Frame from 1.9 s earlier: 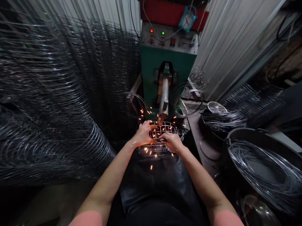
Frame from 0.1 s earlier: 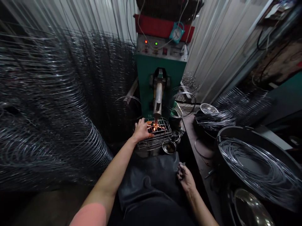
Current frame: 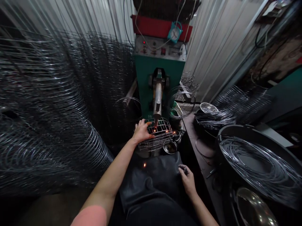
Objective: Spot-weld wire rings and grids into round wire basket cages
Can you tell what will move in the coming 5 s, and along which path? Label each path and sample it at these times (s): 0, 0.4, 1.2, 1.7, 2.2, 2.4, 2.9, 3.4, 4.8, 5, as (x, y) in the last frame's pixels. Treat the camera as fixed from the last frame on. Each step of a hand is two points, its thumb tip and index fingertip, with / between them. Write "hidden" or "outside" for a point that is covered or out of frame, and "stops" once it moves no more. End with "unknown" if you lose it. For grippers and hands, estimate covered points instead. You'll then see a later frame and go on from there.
round wire basket: (155, 134) (154, 133) (153, 145) (158, 144) (157, 140) (156, 140) (155, 138) (155, 132) (151, 144) (151, 144)
small metal hand tool: (184, 169) (182, 178) (166, 155) (160, 146) (158, 145) (158, 143) (159, 136) (173, 144) (163, 149) (159, 148)
left hand: (154, 137)/(151, 123) (147, 145)/(136, 127) (149, 152)/(143, 134) (153, 152)/(150, 132) (151, 150)/(149, 131) (152, 148)/(148, 129) (153, 142)/(149, 125) (152, 136)/(147, 121) (149, 152)/(149, 133) (149, 151)/(149, 132)
right hand: (179, 168)/(178, 167) (178, 177)/(177, 176) (165, 160)/(162, 159) (158, 150)/(154, 146) (157, 147)/(155, 146) (157, 145)/(155, 144) (156, 137)/(156, 137) (171, 142)/(170, 140) (159, 155)/(159, 155) (155, 154)/(156, 154)

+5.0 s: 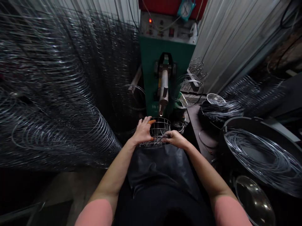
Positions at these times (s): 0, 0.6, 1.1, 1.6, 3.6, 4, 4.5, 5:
round wire basket: (157, 132) (158, 130) (158, 129) (159, 128) (156, 118) (156, 127) (158, 133) (159, 130)
small metal hand tool: (165, 136) (163, 133) (162, 132) (162, 128) (182, 151) (176, 146) (164, 134) (163, 135)
left hand: (154, 139)/(155, 121) (156, 136)/(157, 119) (156, 136)/(156, 119) (157, 132)/(157, 115) (153, 127)/(139, 112) (151, 133)/(143, 117) (158, 141)/(157, 123) (159, 137)/(157, 120)
right hand: (161, 141)/(162, 141) (160, 134)/(157, 133) (163, 136)/(157, 133) (163, 131)/(158, 129) (178, 151)/(179, 150) (173, 149)/(171, 148) (162, 136)/(160, 135) (162, 137)/(159, 135)

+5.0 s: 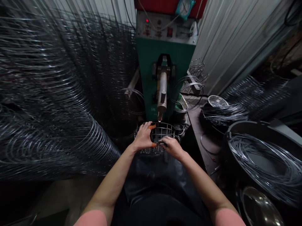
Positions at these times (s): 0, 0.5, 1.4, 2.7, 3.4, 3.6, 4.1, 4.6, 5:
round wire basket: (158, 137) (157, 134) (155, 126) (156, 123) (154, 139) (157, 139) (158, 134) (157, 129) (157, 126)
small metal hand tool: (161, 143) (161, 135) (178, 156) (181, 166) (160, 140) (161, 141) (162, 135) (161, 128) (173, 135)
left hand: (157, 145)/(155, 126) (157, 138)/(155, 121) (158, 125)/(154, 111) (146, 131)/(139, 115) (152, 148)/(152, 128) (153, 146)/(153, 127) (155, 139)/(153, 121) (155, 134)/(153, 118) (156, 130)/(152, 114)
right hand: (161, 144)/(157, 143) (159, 136)/(157, 135) (177, 157)/(177, 154) (180, 167)/(177, 164) (160, 143)/(156, 141) (164, 146)/(156, 140) (162, 138)/(157, 135) (162, 132)/(158, 129) (167, 136)/(168, 131)

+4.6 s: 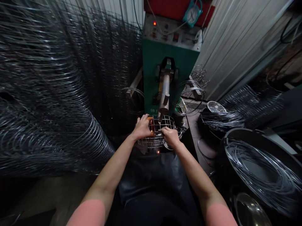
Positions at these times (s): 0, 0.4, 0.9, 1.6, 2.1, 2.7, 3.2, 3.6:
round wire basket: (157, 131) (157, 128) (156, 125) (155, 124) (154, 142) (159, 141) (159, 136) (157, 132)
small metal hand tool: (161, 131) (172, 138) (175, 155) (181, 171) (162, 150) (161, 143) (160, 137) (160, 130)
left hand: (155, 136)/(153, 119) (155, 132)/(153, 116) (155, 127)/(151, 111) (146, 130)/(136, 115) (149, 148)/(145, 129) (154, 145)/(153, 127) (156, 138)/(153, 122) (156, 132)/(153, 118)
right hand: (161, 134)/(157, 131) (166, 138)/(168, 133) (173, 151)/(174, 149) (180, 171)/(178, 168) (161, 154)/(155, 153) (159, 147)/(156, 143) (160, 138)/(157, 136) (159, 132)/(157, 130)

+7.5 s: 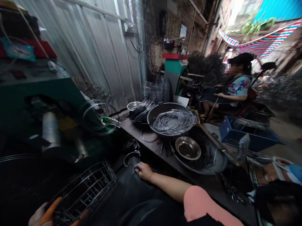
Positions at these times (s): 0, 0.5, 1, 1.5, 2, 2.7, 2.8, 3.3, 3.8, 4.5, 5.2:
round wire basket: hidden hidden hidden (81, 180) (84, 180) (83, 178) (83, 177) (81, 177) (82, 175) (77, 170) (75, 168)
small metal hand tool: (137, 169) (137, 169) (136, 166) (96, 173) (93, 172) (90, 174) (89, 175) (89, 174) (86, 167) (82, 162) (124, 174)
right hand: (136, 171)/(134, 169) (136, 171)/(134, 169) (135, 168)/(132, 166) (97, 177)/(93, 182) (91, 180)/(83, 180) (91, 177)/(83, 181) (92, 176)/(83, 181) (89, 177)/(82, 181) (84, 173)/(80, 174) (82, 166)/(76, 166) (121, 175)/(120, 177)

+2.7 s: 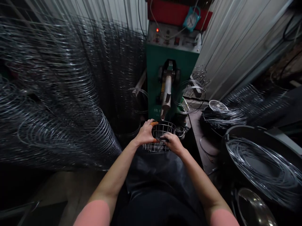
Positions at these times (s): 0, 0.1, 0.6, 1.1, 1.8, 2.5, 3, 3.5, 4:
round wire basket: (159, 137) (159, 136) (159, 135) (159, 134) (159, 128) (158, 124) (160, 126) (160, 134) hidden
small metal hand tool: (164, 138) (163, 138) (162, 137) (164, 131) (164, 125) (173, 157) (173, 160) (172, 167) (179, 131)
left hand: (158, 141)/(157, 123) (157, 141)/(157, 123) (157, 139)/(157, 123) (159, 135)/(158, 119) (160, 130)/(158, 115) (159, 123)/(154, 111) (159, 126)/(156, 113) (159, 135)/(157, 119) unknown
right hand: (163, 141)/(159, 139) (163, 140)/(159, 139) (161, 139)/(158, 138) (161, 133)/(159, 132) (162, 128)/(161, 125) (171, 156)/(169, 156) (171, 159)/(169, 161) (169, 165)/(167, 168) (176, 130)/(174, 130)

